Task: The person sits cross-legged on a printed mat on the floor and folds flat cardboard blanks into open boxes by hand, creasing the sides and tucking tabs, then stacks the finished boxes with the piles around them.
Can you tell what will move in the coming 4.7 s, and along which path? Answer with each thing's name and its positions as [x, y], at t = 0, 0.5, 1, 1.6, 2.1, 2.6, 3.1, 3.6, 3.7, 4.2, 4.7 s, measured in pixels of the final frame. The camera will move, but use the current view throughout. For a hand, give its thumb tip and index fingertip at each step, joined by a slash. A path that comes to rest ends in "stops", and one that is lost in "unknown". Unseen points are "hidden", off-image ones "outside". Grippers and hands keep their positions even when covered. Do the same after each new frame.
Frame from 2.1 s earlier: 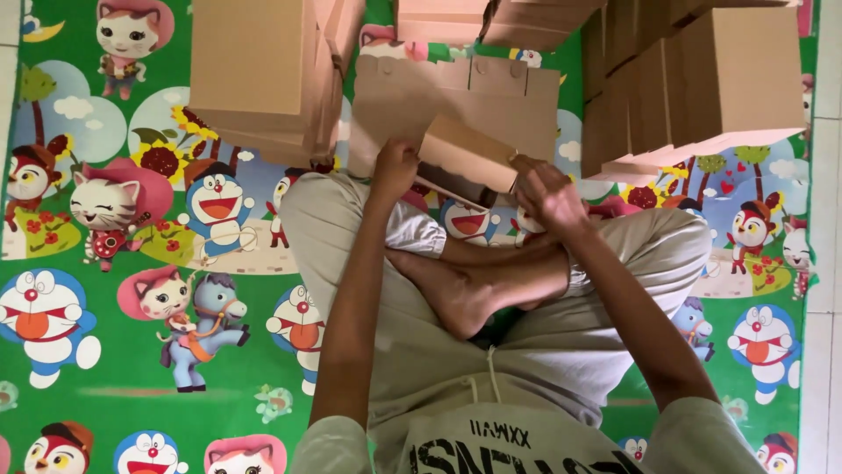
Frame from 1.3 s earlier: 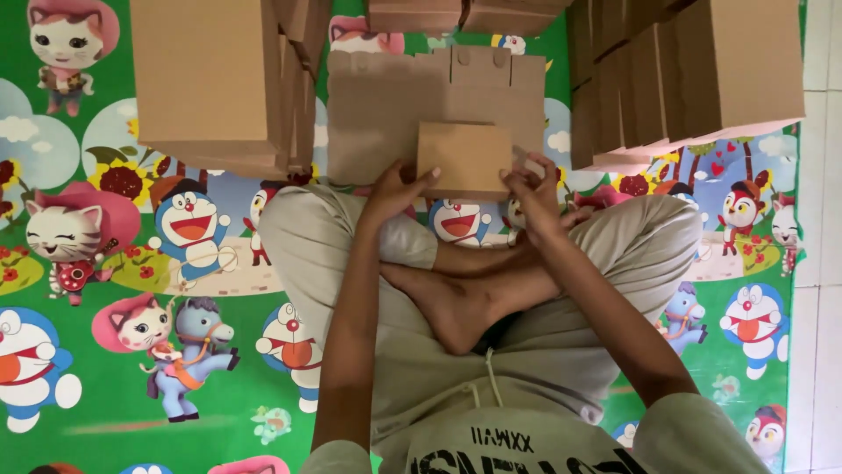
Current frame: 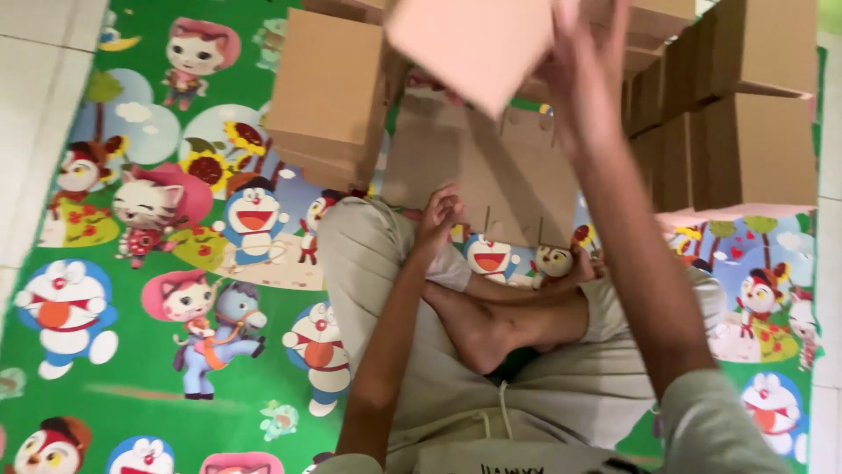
flat die-cut cardboard blank: [482, 169] [482, 169] [482, 169] [465, 177] [456, 182] stops
left hand: [457, 209]/[457, 188] [451, 202]/[456, 193] [456, 205]/[461, 192] [476, 247]/[437, 197] [475, 231]/[434, 202] [475, 236]/[436, 200] [478, 237]/[438, 200] [478, 238]/[437, 199] [477, 237]/[437, 201] [479, 218]/[441, 199] [471, 217]/[448, 201]

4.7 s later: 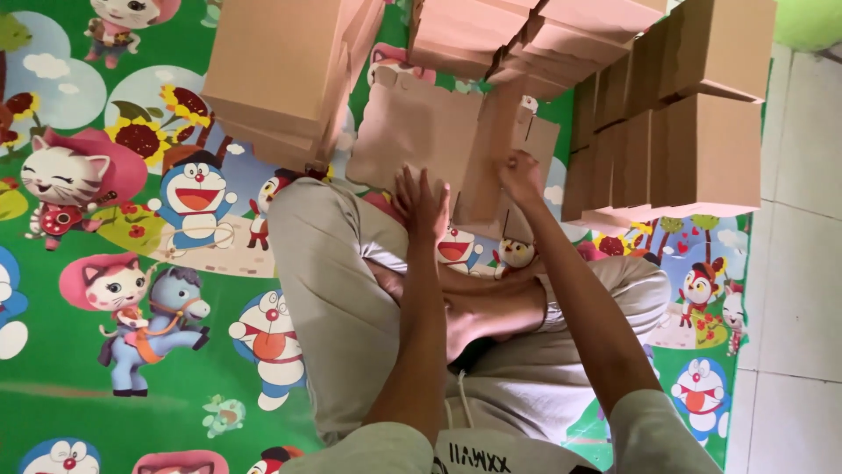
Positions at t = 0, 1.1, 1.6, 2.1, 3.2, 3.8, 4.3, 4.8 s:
flat die-cut cardboard blank: [438, 147] [424, 132] [424, 123] [422, 133] [434, 133] [430, 140] [426, 146] [418, 146]
left hand: [450, 187]/[427, 169] [444, 190]/[416, 167] [448, 192]/[415, 166] [448, 194]/[414, 166] [401, 166]/[386, 134] [396, 126]/[408, 96] [381, 181]/[390, 164] [379, 161]/[361, 145]
right hand: [498, 160]/[503, 164] [446, 172]/[460, 159] [430, 145]/[448, 119] [431, 122]/[449, 116] [440, 192]/[454, 142] [444, 206]/[453, 147] [438, 207]/[449, 148] [426, 208]/[444, 151]

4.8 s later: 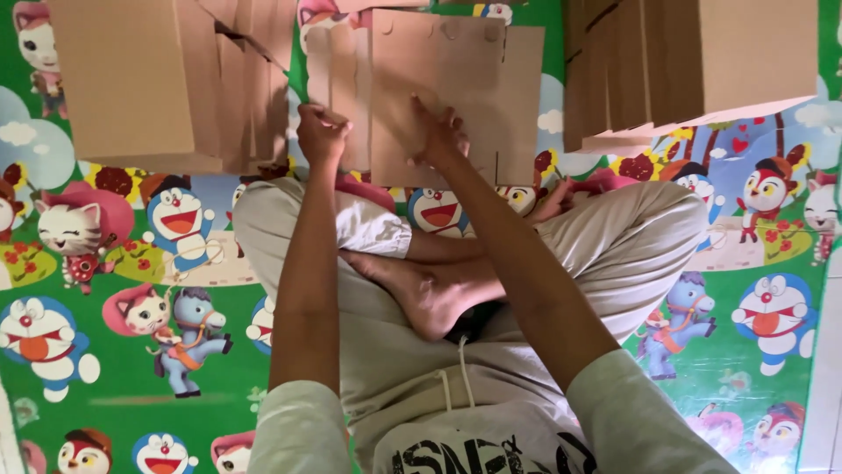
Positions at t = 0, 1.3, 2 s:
flat die-cut cardboard blank: [384, 97] [456, 126] [436, 131]
left hand: [350, 124]/[327, 113] [415, 138]/[405, 86] [421, 145]/[411, 107]
right hand: [411, 163]/[415, 94] [494, 168]/[505, 123] [472, 169]/[473, 137]

